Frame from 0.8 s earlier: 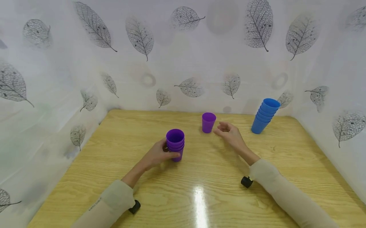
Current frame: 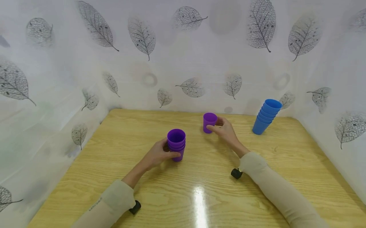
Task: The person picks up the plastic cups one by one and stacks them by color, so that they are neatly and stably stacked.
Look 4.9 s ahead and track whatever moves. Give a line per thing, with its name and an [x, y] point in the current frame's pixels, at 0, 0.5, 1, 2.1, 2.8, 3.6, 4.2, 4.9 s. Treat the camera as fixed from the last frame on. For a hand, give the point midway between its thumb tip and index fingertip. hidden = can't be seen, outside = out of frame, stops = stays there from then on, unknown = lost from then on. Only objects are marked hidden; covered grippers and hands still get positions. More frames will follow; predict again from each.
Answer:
single purple plastic cup: [209, 122] [209, 122] [210, 122] [213, 130] [212, 136] [199, 137] [186, 131] [178, 127]
right hand: [210, 122] [207, 120] [207, 120] [210, 127] [210, 134] [195, 134] [182, 128] [174, 123]

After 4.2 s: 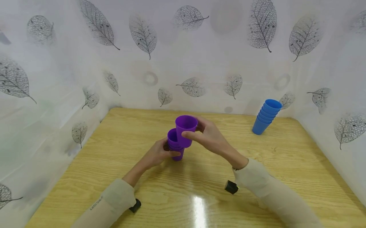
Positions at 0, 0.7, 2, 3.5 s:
single purple plastic cup: [186, 130] [178, 126] [177, 134] [169, 111]
stack of purple plastic cups: [176, 146] [176, 146] [177, 146] [171, 123]
left hand: [179, 146] [180, 147] [179, 145] [171, 124]
right hand: [182, 127] [174, 122] [183, 130] [212, 138]

